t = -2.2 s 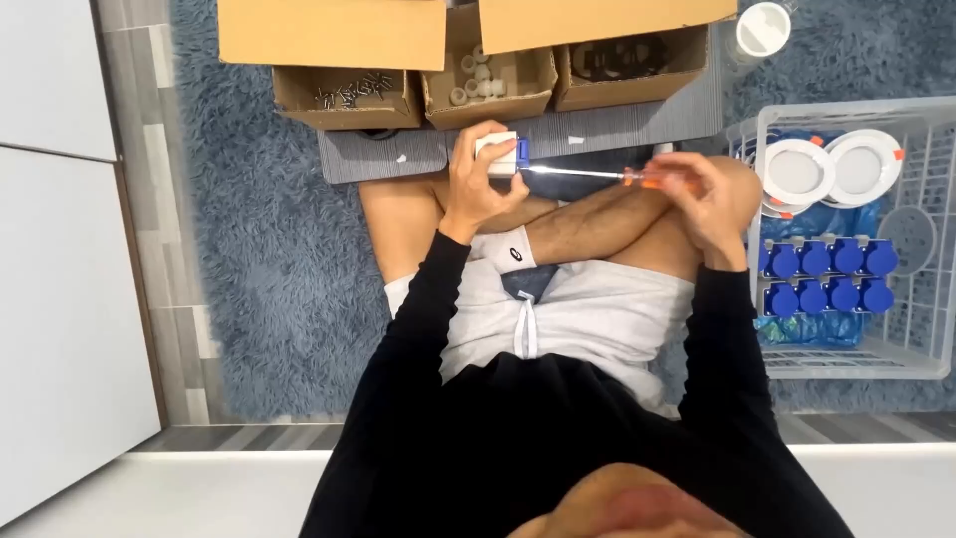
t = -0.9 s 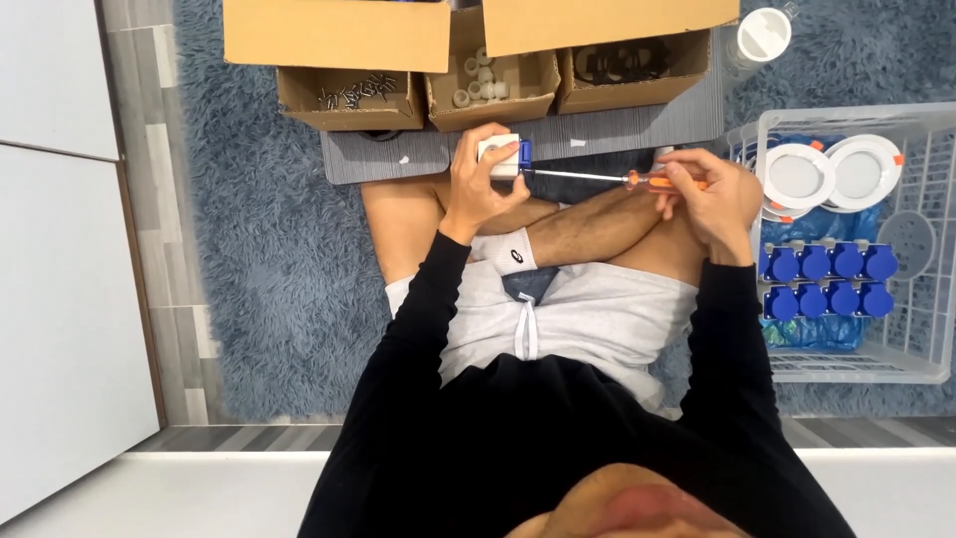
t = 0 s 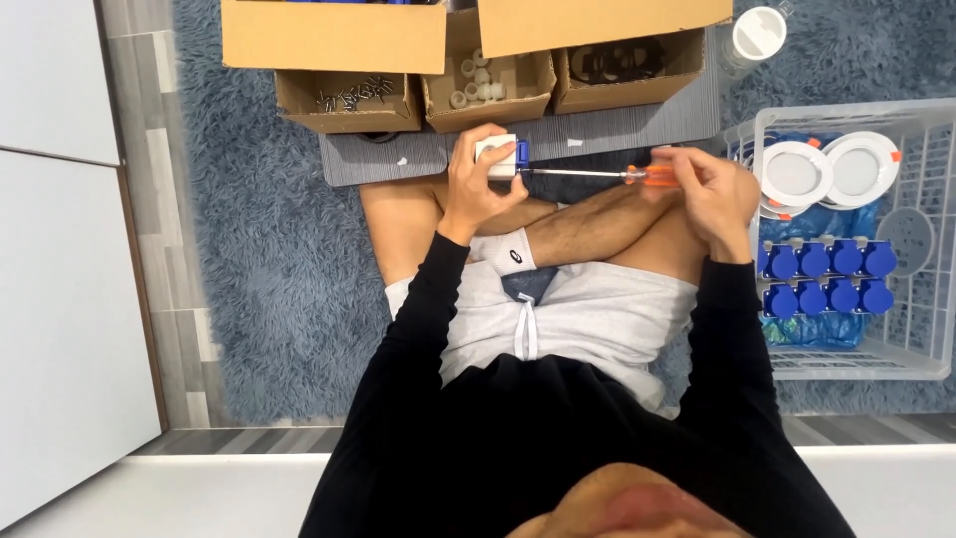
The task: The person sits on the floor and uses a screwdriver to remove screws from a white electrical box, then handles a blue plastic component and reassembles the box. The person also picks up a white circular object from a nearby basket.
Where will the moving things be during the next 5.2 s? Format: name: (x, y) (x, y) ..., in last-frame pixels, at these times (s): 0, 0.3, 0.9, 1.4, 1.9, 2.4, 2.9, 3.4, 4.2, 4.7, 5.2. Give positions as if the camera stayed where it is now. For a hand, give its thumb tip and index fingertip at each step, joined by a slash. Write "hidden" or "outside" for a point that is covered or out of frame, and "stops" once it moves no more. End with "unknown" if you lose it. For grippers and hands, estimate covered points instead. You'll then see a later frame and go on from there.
orange-handled screwdriver: (621, 175) (623, 173) (623, 171) (624, 177) (625, 175) (622, 181) (626, 180) (627, 183) (632, 178) (641, 178) (639, 160)
small metal screw: hidden hidden hidden hidden hidden hidden hidden (535, 164) (537, 158) (376, 80) hidden
left hand: (523, 174)/(516, 145) (524, 174)/(516, 145) (524, 173)/(516, 145) (524, 174)/(517, 144) (524, 173)/(519, 144) (526, 168)/(524, 140) (523, 164)/(524, 162) (527, 162)/(527, 161) (524, 155)/(526, 149) (381, 82)/(375, 87) (523, 169)/(510, 139)
right hand: (669, 156)/(648, 156) (658, 177)/(665, 158) (660, 181)/(669, 152) (665, 185)/(668, 168) (671, 175)/(667, 170) (668, 175)/(656, 171) (662, 194)/(661, 174) (656, 201)/(661, 182) (672, 198)/(679, 180) (682, 205)/(689, 184) (687, 181)/(689, 161)

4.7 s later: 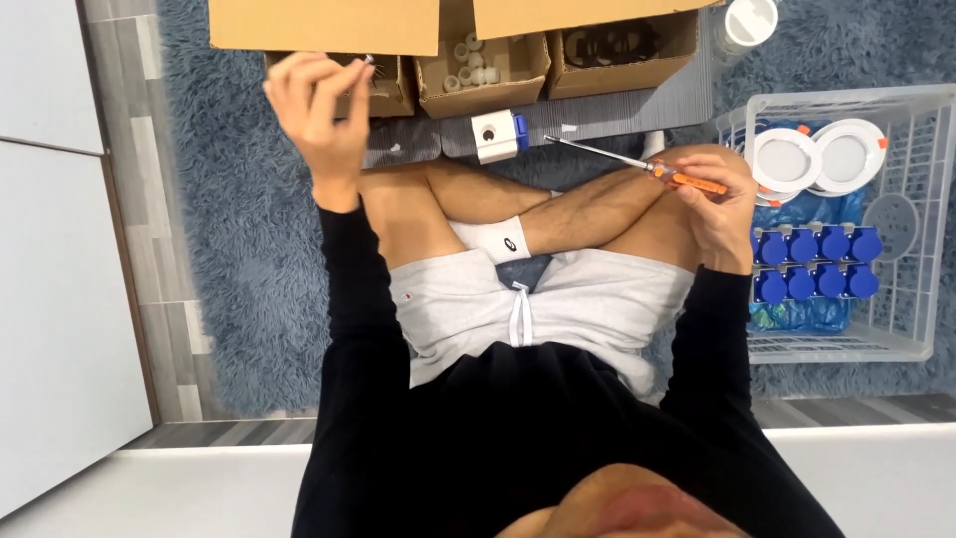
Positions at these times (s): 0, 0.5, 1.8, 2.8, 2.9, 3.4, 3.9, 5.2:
orange-handled screwdriver: (638, 164) (636, 146) (625, 165) (620, 166) stops
left hand: (371, 62)/(364, 67) (519, 155)/(505, 124) (535, 172)/(526, 143) (529, 155)/(525, 142) (529, 154)/(525, 141) (527, 149)/(526, 137) (526, 147)/(526, 137) (519, 163)/(524, 139)
right hand: (678, 192)/(686, 171) (685, 167)/(687, 147) (697, 163)/(688, 154) (666, 168)/(663, 154) (658, 174)/(665, 151) (660, 171)/(662, 159) (668, 163)/(662, 156) (653, 180)/(659, 155)

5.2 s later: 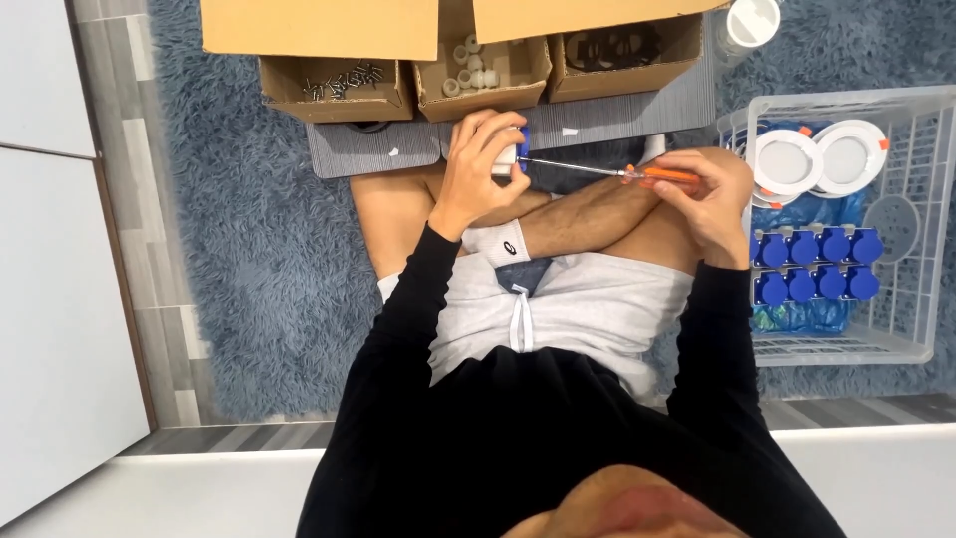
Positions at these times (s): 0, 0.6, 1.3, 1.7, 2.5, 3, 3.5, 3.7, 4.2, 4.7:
right hand: (653, 183)/(658, 158) (640, 195)/(651, 173) (642, 196)/(651, 176) (652, 174)/(648, 171) (640, 192)/(647, 172) (639, 191)/(642, 184) (656, 187)/(652, 184) (664, 175)/(658, 175) (652, 171)/(645, 180) (659, 181)/(660, 173)

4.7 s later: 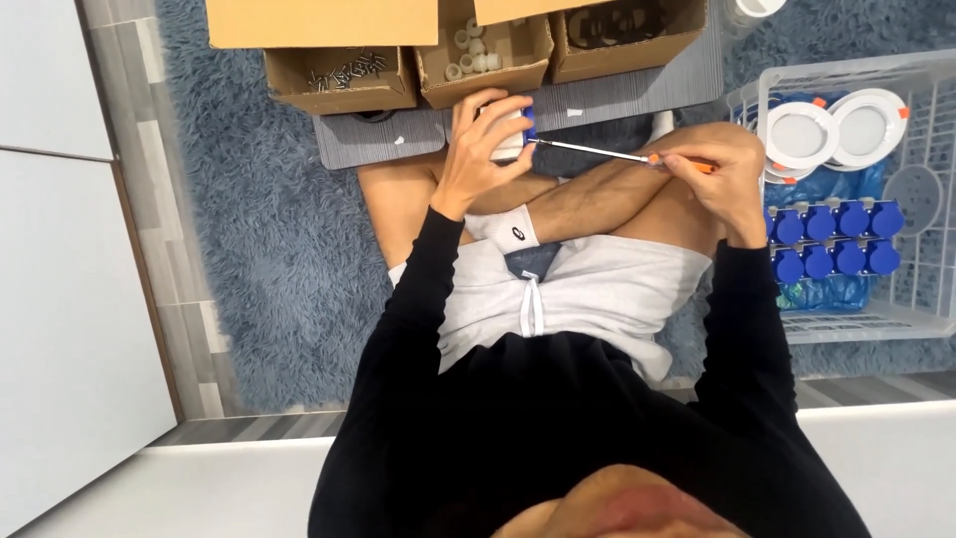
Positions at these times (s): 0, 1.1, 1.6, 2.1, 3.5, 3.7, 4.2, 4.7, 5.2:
orange-handled screwdriver: (632, 157) (639, 120) (641, 132) (632, 143) (622, 149) stops
left hand: (533, 144)/(530, 127) (480, 120)/(471, 110) (523, 145)/(515, 90) (518, 149)/(521, 128) (521, 146)/(528, 133) (520, 146)/(528, 134) stops
right hand: (665, 159)/(666, 151) (703, 162)/(709, 139) (709, 148)/(711, 138) (701, 143)/(698, 141) (664, 166)/(679, 146) (675, 155)/(667, 136) (665, 163)/(667, 138) stops

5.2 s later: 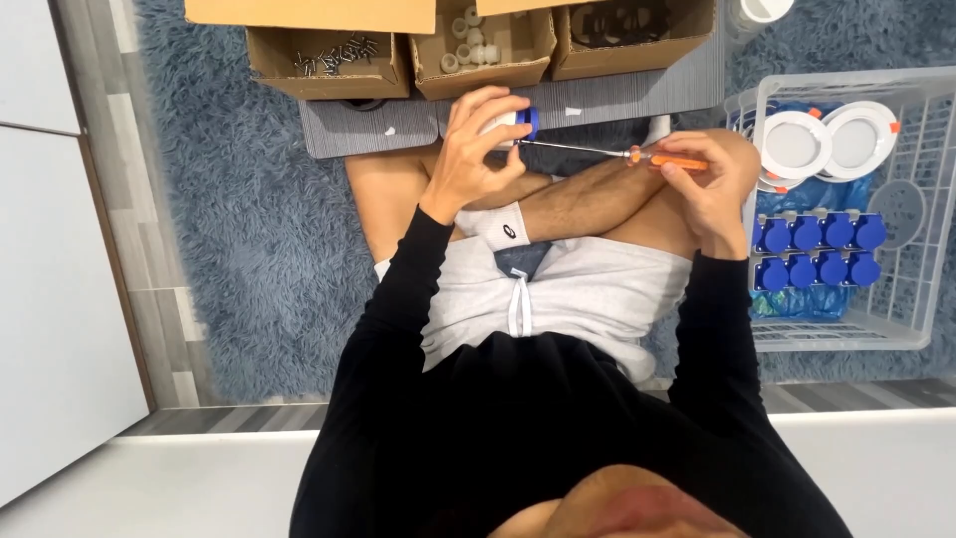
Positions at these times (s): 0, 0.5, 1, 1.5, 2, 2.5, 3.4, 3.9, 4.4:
small metal screw: hidden hidden hidden (533, 142) (532, 140) (415, 67) hidden hidden hidden
left hand: (517, 149)/(529, 134) (517, 147)/(529, 134) (518, 147)/(530, 133) (522, 146)/(528, 133) (524, 139)/(535, 128) (409, 72)/(412, 70) (524, 160)/(518, 100) (515, 149)/(521, 103) (523, 154)/(520, 137)
right hand: (663, 170)/(667, 149) (663, 168)/(668, 148) (662, 170)/(670, 148) (677, 161)/(672, 153) (680, 166)/(674, 155) (689, 169)/(679, 160) (706, 166)/(702, 150) (720, 155)/(713, 151) (710, 156)/(701, 154)

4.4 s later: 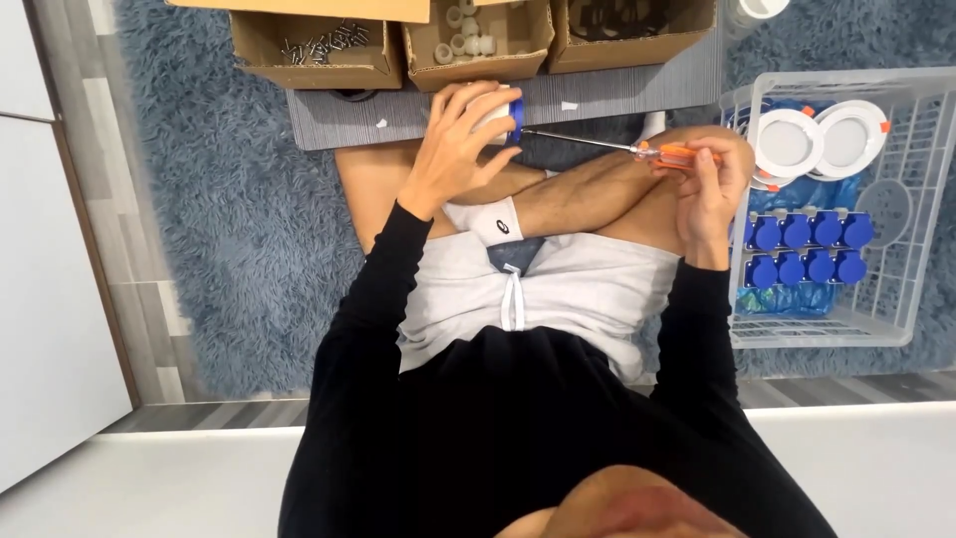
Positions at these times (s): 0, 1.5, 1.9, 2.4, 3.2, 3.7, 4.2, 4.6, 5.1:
orange-handled screwdriver: (626, 148) (623, 146) (621, 147) (619, 151) (608, 158) stops
right hand: (704, 149)/(695, 147) (695, 147)/(687, 142) (690, 146)/(682, 139) (677, 151)/(670, 148) (660, 154)/(647, 151) (665, 151)/(639, 152) (645, 177)/(656, 150) (654, 162)/(655, 148) (665, 155)/(654, 151)

